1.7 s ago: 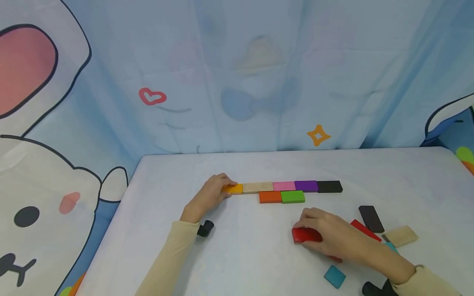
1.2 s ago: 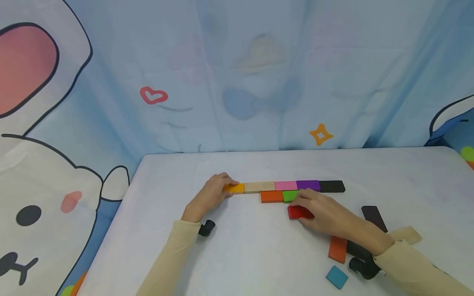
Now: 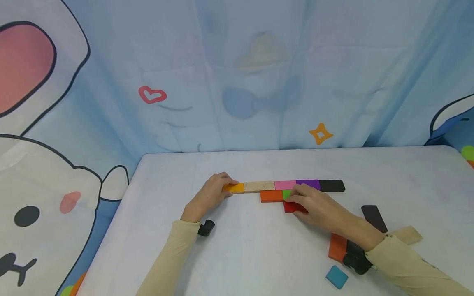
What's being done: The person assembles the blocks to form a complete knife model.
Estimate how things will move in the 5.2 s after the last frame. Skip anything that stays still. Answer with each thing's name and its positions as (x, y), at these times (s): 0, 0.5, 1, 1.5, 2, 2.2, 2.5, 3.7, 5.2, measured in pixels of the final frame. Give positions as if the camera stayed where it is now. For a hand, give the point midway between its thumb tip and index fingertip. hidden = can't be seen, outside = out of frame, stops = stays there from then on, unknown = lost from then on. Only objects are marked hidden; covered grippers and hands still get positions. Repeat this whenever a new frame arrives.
orange rectangular block: (338, 248) (338, 248) (338, 248) (337, 251) (337, 254) (337, 253) (335, 252) (273, 206) (271, 207)
right hand: (302, 206) (303, 207) (311, 211) (338, 251) (341, 258) (342, 257) (340, 253) (279, 206) (279, 207)

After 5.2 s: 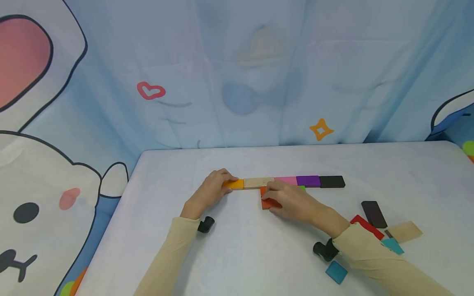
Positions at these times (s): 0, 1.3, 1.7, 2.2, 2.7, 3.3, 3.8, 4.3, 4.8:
red rectangular block: (367, 227) (367, 227) (367, 227) (370, 233) (363, 229) (348, 218) (285, 212) (271, 219) (270, 218)
right hand: (279, 203) (315, 205) (347, 217) (362, 226) (360, 224) (346, 216) (290, 211) (278, 217) (279, 218)

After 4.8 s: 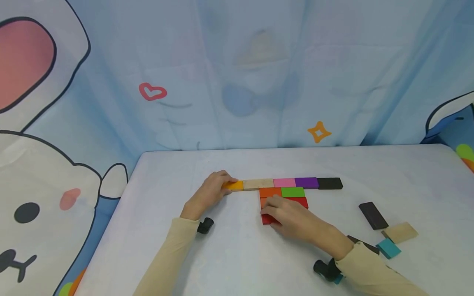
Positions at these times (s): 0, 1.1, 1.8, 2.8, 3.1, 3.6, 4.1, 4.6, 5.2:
dark brown rectangular block: (367, 245) (367, 245) (363, 249) (350, 230) (323, 212) (301, 213) (298, 216) stops
left hand: (248, 185) (248, 185) (288, 200) stops
right hand: (278, 218) (308, 218) (358, 245) (351, 231) (326, 213) (307, 213) stops

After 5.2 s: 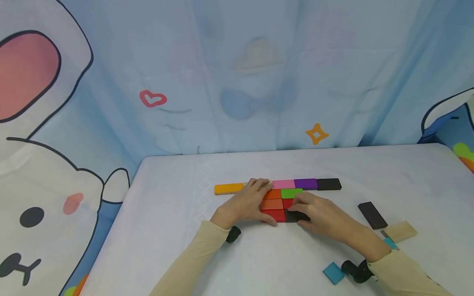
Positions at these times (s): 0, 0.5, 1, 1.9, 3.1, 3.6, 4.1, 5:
dark brown rectangular block: (373, 215) (373, 215) (373, 215) (366, 208) (314, 192) stops
left hand: (288, 201) (295, 199) (311, 201) stops
right hand: (305, 215) (328, 206) (365, 205) (372, 208) (320, 195) (320, 196) (321, 195) (365, 222)

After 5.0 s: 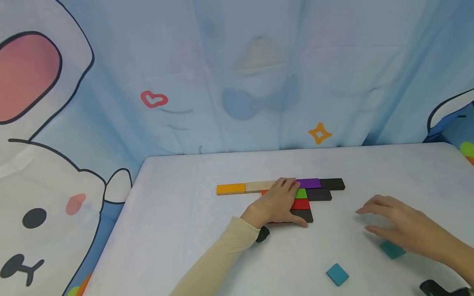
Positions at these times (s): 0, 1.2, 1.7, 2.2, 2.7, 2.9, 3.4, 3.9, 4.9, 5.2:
natural wood rectangular block: hidden (396, 224) (335, 199) (318, 205) (316, 206) (316, 206) (315, 205) (322, 204) stops
teal square block: (393, 249) (393, 249) (393, 249) (393, 249) (393, 249) (393, 249) (393, 249) (393, 249) (363, 213) (344, 194)
right hand: (369, 222) (399, 223) (341, 201) (328, 205) (327, 206) (327, 206) (326, 204) (356, 215) (369, 214) (352, 196)

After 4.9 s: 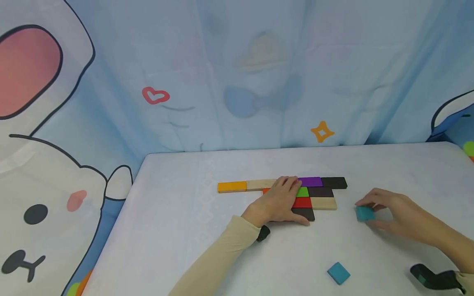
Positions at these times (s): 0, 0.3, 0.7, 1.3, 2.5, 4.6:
teal square block: (365, 213) (346, 193) (340, 192) stops
right hand: (371, 214) (354, 195) (346, 194) (347, 195) (341, 247) unknown

